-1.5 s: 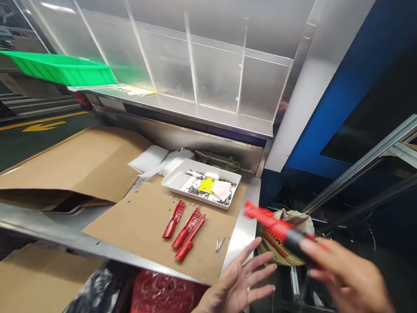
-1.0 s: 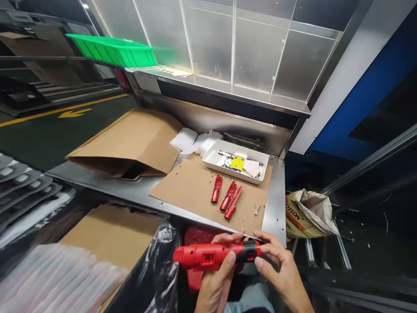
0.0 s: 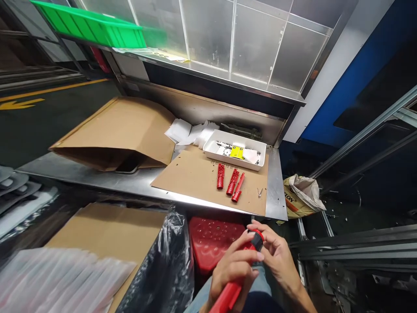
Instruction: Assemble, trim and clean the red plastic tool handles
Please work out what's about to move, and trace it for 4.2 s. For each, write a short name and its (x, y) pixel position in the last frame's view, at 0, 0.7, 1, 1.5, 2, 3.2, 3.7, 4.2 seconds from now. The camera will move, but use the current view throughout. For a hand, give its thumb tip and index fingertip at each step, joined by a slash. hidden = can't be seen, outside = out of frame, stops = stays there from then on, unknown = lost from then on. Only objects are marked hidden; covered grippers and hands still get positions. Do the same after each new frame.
red tool handle with black grip: (240, 271) (218, 240) (229, 234) (239, 231) (241, 224) (216, 218) (213, 239) (245, 236)
small metal clippers: (259, 192) (259, 192) (259, 192) (259, 192) (259, 192) (259, 192) (257, 191) (264, 258)
left hand: (253, 264)/(253, 275) (228, 234)/(224, 232) (231, 230)/(229, 227) (236, 225)/(237, 220) (241, 223)/(240, 220) (228, 220)/(213, 207) (207, 232)/(218, 225) (238, 229)/(244, 215)
right hand: (255, 246)/(248, 244) (243, 253)/(238, 236) (243, 252)/(241, 235) (252, 249)/(252, 248) (260, 242)/(251, 229) (265, 192)/(267, 191) (254, 186)/(257, 183) (266, 273)/(274, 251)

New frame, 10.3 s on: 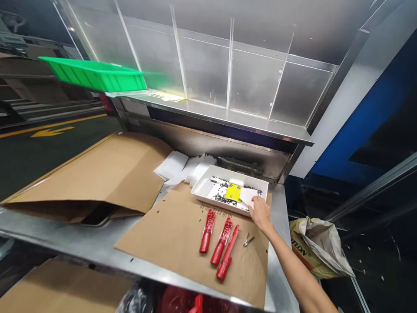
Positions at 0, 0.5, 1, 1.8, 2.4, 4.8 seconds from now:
white sponge block: (248, 197) (261, 193) (232, 296) outside outside outside
right hand: (248, 206)/(250, 203) (265, 185)/(252, 189) outside/(216, 303) outside outside outside

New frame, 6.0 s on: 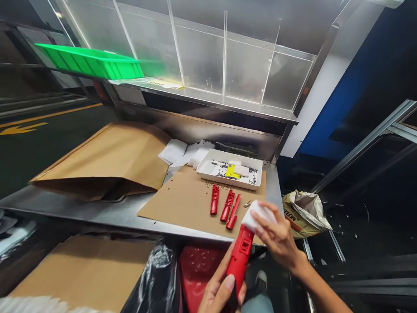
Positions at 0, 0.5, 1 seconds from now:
white sponge block: (258, 217) (255, 233) (287, 204)
right hand: (256, 241)/(245, 226) (258, 247)/(248, 231) (287, 207)/(282, 196)

